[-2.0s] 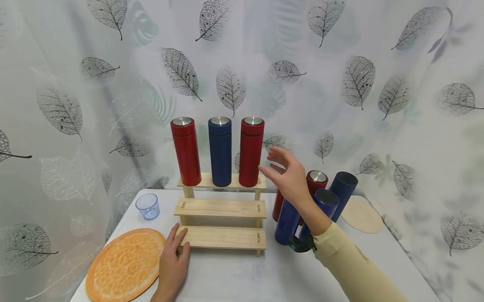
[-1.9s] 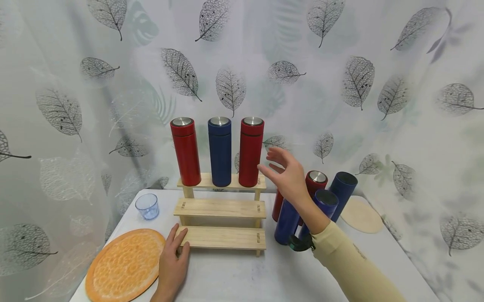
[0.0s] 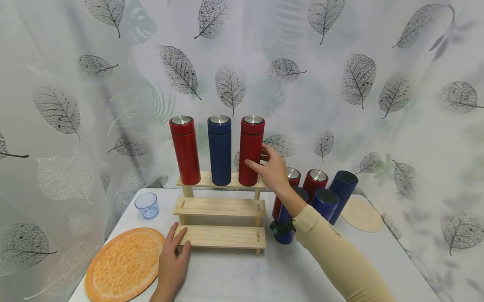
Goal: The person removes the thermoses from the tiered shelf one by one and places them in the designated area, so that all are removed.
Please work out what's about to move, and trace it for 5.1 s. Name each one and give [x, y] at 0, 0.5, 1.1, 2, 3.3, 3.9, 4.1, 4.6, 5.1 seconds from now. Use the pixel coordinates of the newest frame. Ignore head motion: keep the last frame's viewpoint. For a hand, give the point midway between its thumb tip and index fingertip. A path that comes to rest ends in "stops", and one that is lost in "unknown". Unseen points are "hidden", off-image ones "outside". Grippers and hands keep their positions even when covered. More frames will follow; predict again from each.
red thermos with steel top: [250, 151] [252, 150] [259, 161] [285, 182] [345, 210] [362, 211] [360, 211] [354, 214] [350, 218]
right hand: [253, 152] [255, 151] [261, 164] [289, 187] [348, 212] [364, 213] [363, 213] [358, 216] [355, 219]

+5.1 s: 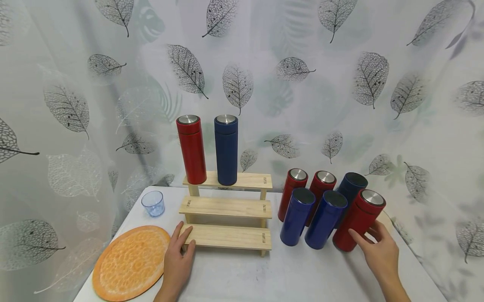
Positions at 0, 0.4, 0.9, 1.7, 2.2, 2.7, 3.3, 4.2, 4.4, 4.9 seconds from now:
right hand: [363, 222] [364, 223] [365, 225] [351, 214] [298, 178] [266, 163] [244, 156] [231, 156] stops

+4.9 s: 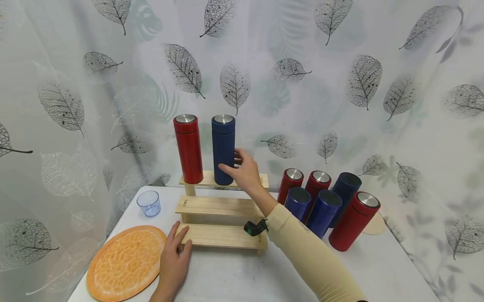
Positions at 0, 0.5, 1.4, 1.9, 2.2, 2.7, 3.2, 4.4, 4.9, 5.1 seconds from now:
matte blue thermos with steel top: [223, 150] [226, 152] [256, 185] [276, 205] [283, 215] [290, 229] [295, 238] [294, 239] [296, 246] [296, 246]
right hand: [227, 157] [229, 159] [257, 194] [276, 213] [282, 223] [289, 235] [293, 241] [298, 248] [311, 254] [319, 235]

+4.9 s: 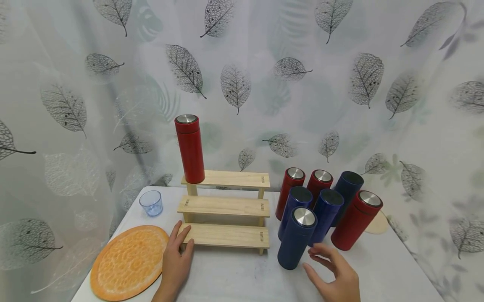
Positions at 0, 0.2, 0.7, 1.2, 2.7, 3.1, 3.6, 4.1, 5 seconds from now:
red thermos with steel top: [191, 149] [191, 149] [191, 149] [191, 149] [191, 149] [191, 149] [190, 150] [192, 150] [200, 155]
right hand: [312, 254] [321, 234] [303, 181] [275, 143] [205, 137] [200, 142] [195, 145] [195, 146] [203, 152]

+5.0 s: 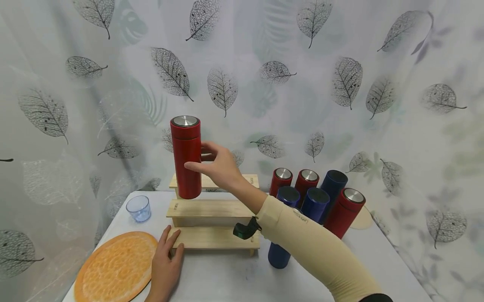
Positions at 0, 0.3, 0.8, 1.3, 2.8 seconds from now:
red thermos with steel top: [188, 158] [198, 162] [220, 181] [261, 210] [321, 237]
right hand: [190, 155] [201, 159] [225, 179] [268, 206] [327, 236]

